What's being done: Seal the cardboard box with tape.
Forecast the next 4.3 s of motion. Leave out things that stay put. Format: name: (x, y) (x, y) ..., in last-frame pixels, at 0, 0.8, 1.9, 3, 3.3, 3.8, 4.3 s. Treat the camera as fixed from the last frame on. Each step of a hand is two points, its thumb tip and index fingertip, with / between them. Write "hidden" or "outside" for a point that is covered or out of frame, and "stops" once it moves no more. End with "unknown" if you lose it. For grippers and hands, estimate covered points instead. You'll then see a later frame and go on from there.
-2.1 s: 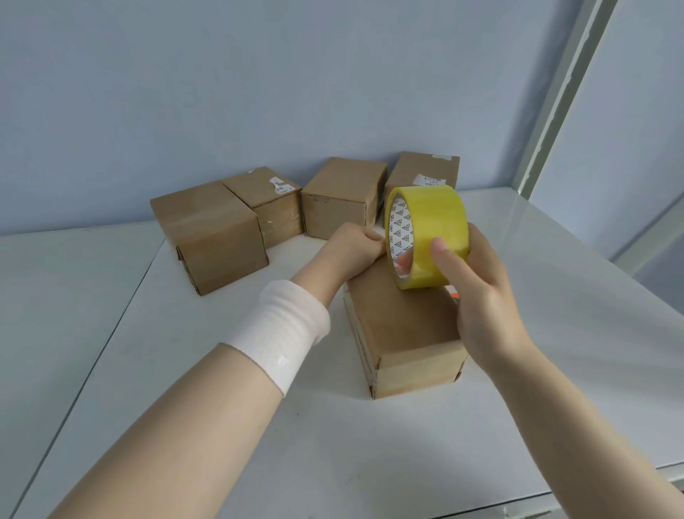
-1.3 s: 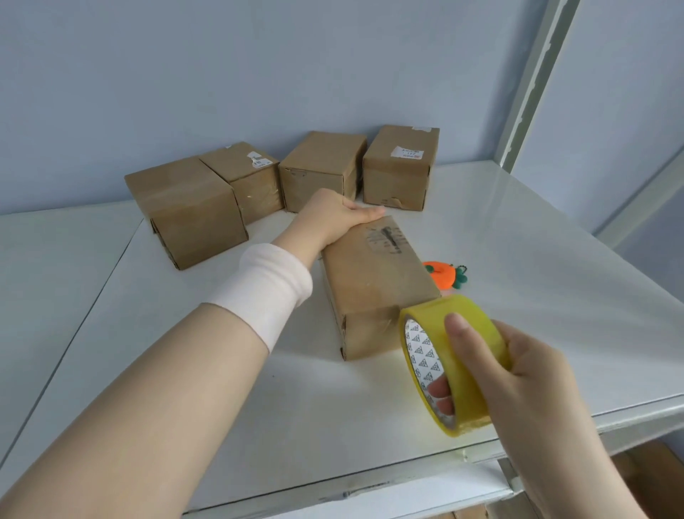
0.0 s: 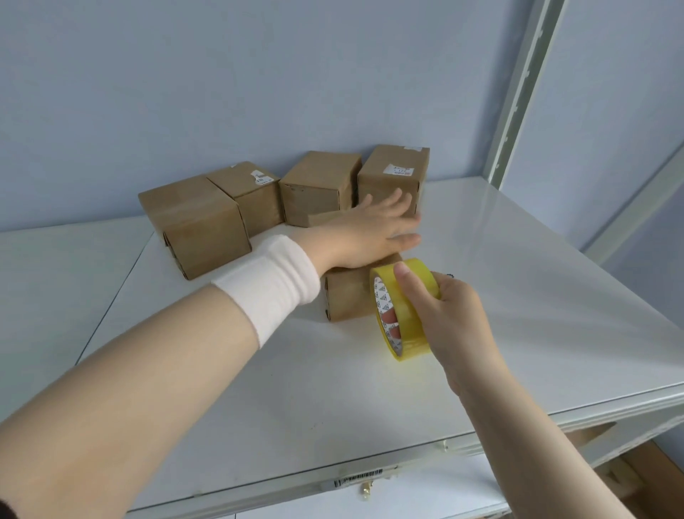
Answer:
cardboard box with black markings: (353, 280) (344, 259) (341, 234) stops
yellow tape roll: (406, 309) (390, 313) (386, 310) (392, 310) (392, 310) (391, 308) (380, 336)
orange carrot-shaped cutter: (423, 277) (423, 277) (419, 275) (393, 232) (382, 244) (417, 239) (378, 213)
left hand: (415, 235)/(419, 213) (395, 223)/(393, 200) (362, 258)/(367, 266) (362, 261)/(366, 267) (365, 259)/(365, 267) (363, 260)/(363, 267) (362, 275)/(369, 281)
right hand: (398, 261)/(390, 291) (385, 276)/(374, 297) (414, 268)/(421, 259) (373, 243)/(377, 224) (367, 257)/(365, 241) (400, 256)/(396, 241) (362, 216)/(365, 201)

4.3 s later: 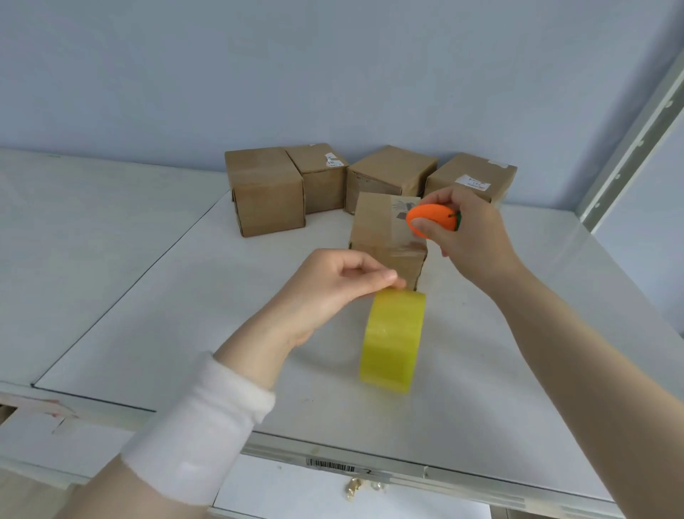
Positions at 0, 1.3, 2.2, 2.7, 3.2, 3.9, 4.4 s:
cardboard box with black markings: (388, 238) (388, 238) (416, 276) (413, 289) (416, 290) (411, 285) (397, 291)
yellow tape roll: (392, 339) (258, 284) (294, 243) (294, 243) (294, 243) (294, 243) (273, 264)
orange carrot-shaped cutter: (432, 218) (308, 233) (328, 246) stops
left hand: (392, 274)/(398, 282) (276, 233)/(249, 208) (416, 248)/(425, 230) (420, 236)/(420, 209) (417, 235)/(417, 209) (439, 292)/(406, 231) (281, 209)/(266, 230)
right hand: (413, 217)/(421, 202) (280, 217)/(290, 220) (449, 247)/(455, 255) (427, 236)/(427, 207) (424, 236)/(420, 208) (414, 237)/(404, 216) (315, 191)/(322, 180)

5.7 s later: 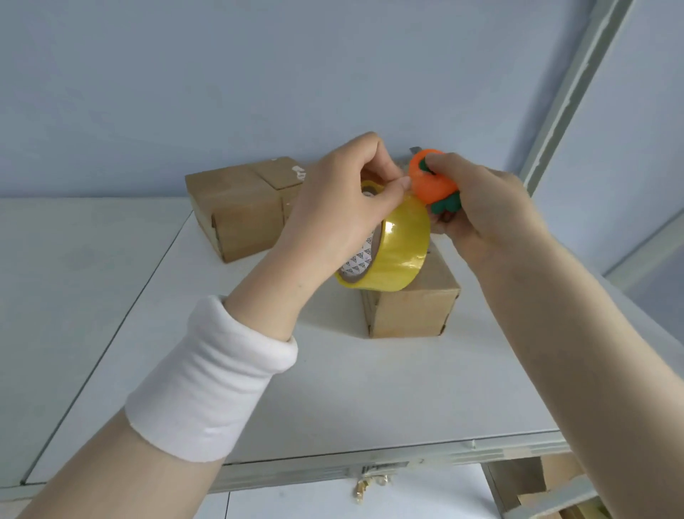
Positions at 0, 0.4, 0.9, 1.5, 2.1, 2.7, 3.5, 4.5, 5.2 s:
cardboard box with black markings: (411, 294) (411, 294) (411, 294) (411, 294) (404, 283) (404, 284) (400, 279) (410, 239) (394, 228)
yellow tape roll: (385, 238) (436, 246) (455, 237) (431, 210) (427, 207) (428, 208) (476, 296) (458, 183) (426, 157)
orange carrot-shaped cutter: (433, 180) (480, 291) (469, 299) stops
left hand: (409, 179)/(396, 184) (435, 175)/(429, 182) (433, 179)/(430, 178) (382, 214)/(399, 216) (395, 222)/(399, 234) (408, 222)/(407, 225) (418, 221)/(410, 230) (405, 210)/(422, 195) (408, 219)/(390, 183)
right hand: (420, 161)/(427, 173) (463, 277)/(472, 277) (450, 263)/(443, 254) (429, 198)/(423, 206) (425, 205)/(413, 211) (428, 200)/(423, 209) (462, 253)/(463, 290) (450, 146)/(441, 165) (417, 134)/(416, 155)

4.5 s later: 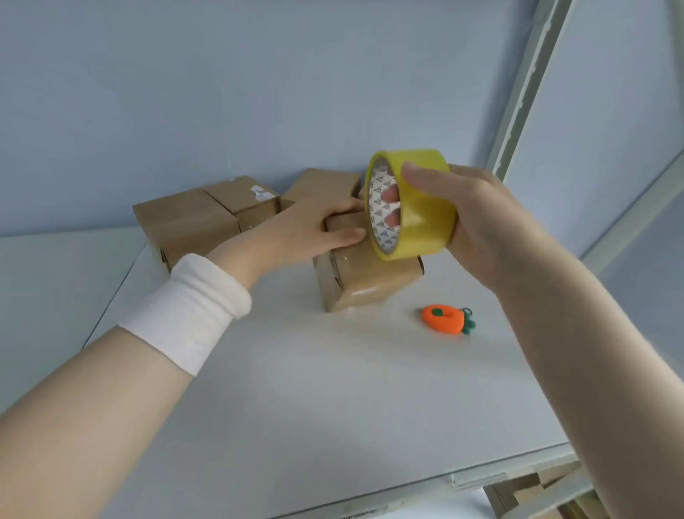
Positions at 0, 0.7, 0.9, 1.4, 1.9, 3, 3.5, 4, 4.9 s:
cardboard box with black markings: (366, 268) (354, 252) (348, 254) (361, 265) (364, 286) (366, 286) (363, 285) (359, 266) (344, 255)
yellow tape roll: (410, 204) (379, 175) (399, 222) (410, 230) (367, 206) (411, 346) (414, 345) (376, 175) (392, 267)
left hand: (364, 230)/(380, 213) (370, 237)/(351, 200) (364, 235)/(346, 185) (361, 213)/(372, 202) (341, 221)/(339, 243) (345, 225)/(346, 244) (371, 341)/(386, 267) (336, 202)/(345, 196) (324, 197)/(331, 199)
right hand: (397, 167)/(390, 187) (366, 152)/(368, 174) (392, 187)/(387, 217) (400, 189)/(397, 210) (361, 184)/(355, 206) (408, 300)/(395, 326) (408, 299)/(397, 327) (375, 121)/(361, 155) (389, 233)/(382, 256)

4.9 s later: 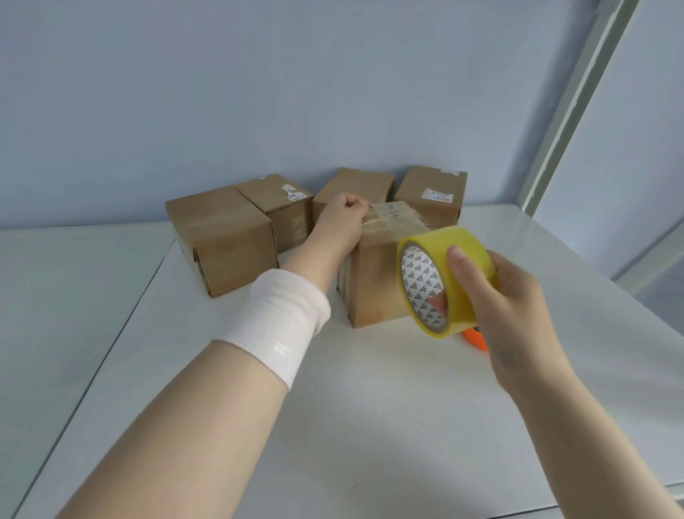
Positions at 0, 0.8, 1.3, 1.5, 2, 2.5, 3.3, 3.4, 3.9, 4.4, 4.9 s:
cardboard box with black markings: (382, 262) (395, 281) (396, 296) (389, 295) (396, 283) (382, 269) (387, 257) stops
yellow tape roll: (446, 281) (409, 199) (412, 228) (441, 267) (436, 364) (424, 333) (417, 329) (416, 329) (419, 333) stops
orange carrot-shaped cutter: (476, 338) (476, 338) (476, 338) (476, 338) (476, 338) (476, 338) (476, 338) (476, 338) (460, 265) (420, 264) (444, 241)
left hand: (363, 199)/(370, 201) (363, 208)/(367, 217) (365, 227)/(372, 250) (363, 226)/(373, 247) (364, 215)/(365, 224) (434, 260)/(419, 227) (387, 275)/(398, 304) (397, 268)/(403, 295) (397, 285)/(402, 288) (397, 282)/(399, 284) (398, 282)/(406, 286)
right hand: (445, 243)/(433, 268) (400, 177)/(393, 189) (405, 196)/(396, 223) (450, 210)/(435, 250) (438, 312)/(430, 346) (421, 279)/(406, 308) (460, 280)/(454, 297) (470, 307)/(475, 299) (437, 278)/(438, 250) (413, 279)/(399, 260) (431, 257)/(424, 234)

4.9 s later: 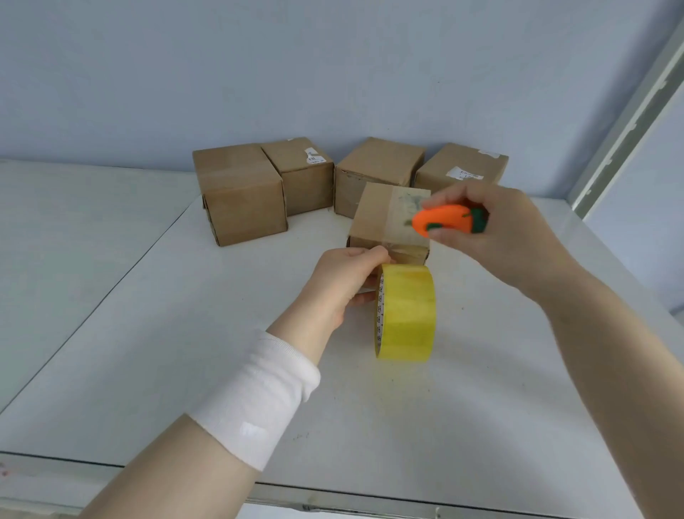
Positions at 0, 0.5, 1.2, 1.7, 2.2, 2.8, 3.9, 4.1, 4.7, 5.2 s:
cardboard box with black markings: (389, 223) (389, 223) (389, 223) (389, 223) (389, 223) (407, 301) (427, 308) (427, 281) (415, 276) (412, 286)
yellow tape roll: (405, 312) (364, 330) (231, 300) (235, 296) (237, 284) (240, 248) stops
orange carrot-shaped cutter: (448, 220) (416, 222) (268, 223) (272, 223) (277, 237) stops
left hand: (391, 257)/(396, 262) (364, 265)/(373, 270) (224, 250)/(231, 248) (232, 262)/(210, 240) (233, 233)/(220, 212) (419, 234)/(423, 211) (391, 257)/(386, 259) (398, 246)/(364, 213) (377, 219)/(364, 221) (409, 219)/(406, 197)
right hand: (425, 234)/(419, 208) (392, 216)/(412, 203) (211, 232)/(200, 201) (203, 222)/(201, 200) (272, 198)/(289, 191) (474, 302)/(438, 262) (469, 259)/(451, 262) (478, 259)/(472, 226) (466, 240)/(436, 242) (422, 232)/(429, 201)

